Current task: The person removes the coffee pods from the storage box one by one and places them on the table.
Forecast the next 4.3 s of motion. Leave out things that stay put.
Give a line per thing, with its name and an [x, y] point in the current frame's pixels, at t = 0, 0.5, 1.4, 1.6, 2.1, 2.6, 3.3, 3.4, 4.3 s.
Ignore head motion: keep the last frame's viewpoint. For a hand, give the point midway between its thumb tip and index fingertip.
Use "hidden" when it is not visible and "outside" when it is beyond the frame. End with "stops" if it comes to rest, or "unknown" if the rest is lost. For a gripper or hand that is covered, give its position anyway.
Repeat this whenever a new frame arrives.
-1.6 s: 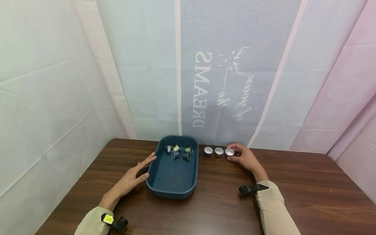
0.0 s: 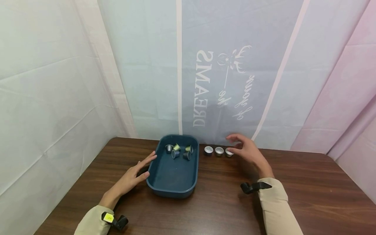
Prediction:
dark coffee pod with silver lid: [186, 155] [186, 155] [186, 155] [186, 155] [186, 155] [186, 155] [187, 158] [187, 159] [178, 162]
right hand: [231, 145] [220, 145] [197, 147] [192, 148] [185, 148] [185, 151] [183, 153] [183, 153] [181, 161]

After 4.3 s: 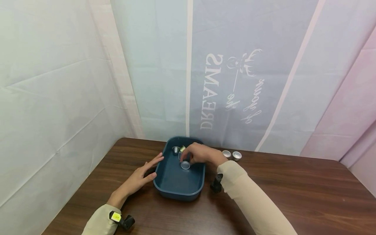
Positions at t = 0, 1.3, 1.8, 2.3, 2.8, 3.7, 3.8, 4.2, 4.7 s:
dark coffee pod with silver lid: [185, 164] [181, 166] [181, 167] [183, 158] [194, 149] [222, 147] [224, 148] [239, 148] [247, 152]
right hand: [188, 163] [183, 168] [183, 170] [185, 160] [197, 150] [225, 149] [229, 150] [242, 150] [250, 155]

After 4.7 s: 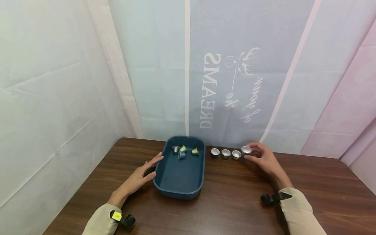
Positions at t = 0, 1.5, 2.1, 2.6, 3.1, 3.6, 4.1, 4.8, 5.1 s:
right hand: [249, 153] [250, 159] [251, 158] [253, 155] [250, 149] [232, 151] [212, 148] [191, 156] [187, 156]

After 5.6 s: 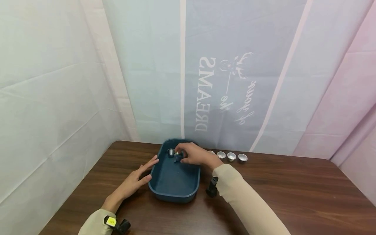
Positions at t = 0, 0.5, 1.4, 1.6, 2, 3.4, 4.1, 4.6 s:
blue coffee pod with silver lid: [177, 158] [177, 157] [175, 162] [175, 163] [175, 165] [180, 154] [198, 148] [207, 152]
right hand: [179, 158] [178, 159] [175, 165] [175, 165] [176, 168] [182, 157] [201, 150] [211, 155]

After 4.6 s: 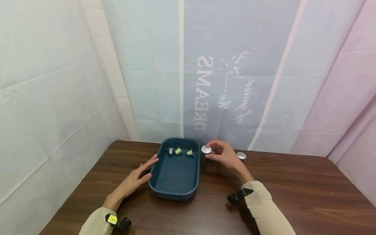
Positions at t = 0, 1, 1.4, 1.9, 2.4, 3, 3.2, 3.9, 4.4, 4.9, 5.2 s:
blue coffee pod with silver lid: [206, 150] [212, 162] [212, 164] stops
right hand: [209, 153] [215, 165] [214, 168] [214, 168] [213, 168] [213, 168] [213, 168] [215, 166] [215, 162] [206, 155] [198, 151]

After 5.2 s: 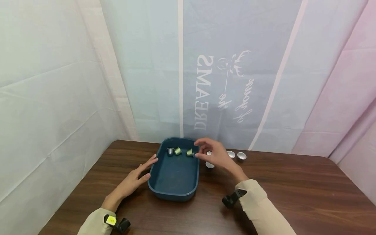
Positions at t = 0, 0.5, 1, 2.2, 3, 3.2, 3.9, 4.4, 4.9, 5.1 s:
metallic gray coffee pod: [170, 151] [170, 151] [170, 151] [168, 155] [169, 158] [172, 160] [171, 164] [170, 168] stops
right hand: [198, 151] [185, 149] [177, 153] [169, 158] [171, 163] [172, 165] [168, 162] [170, 169] stops

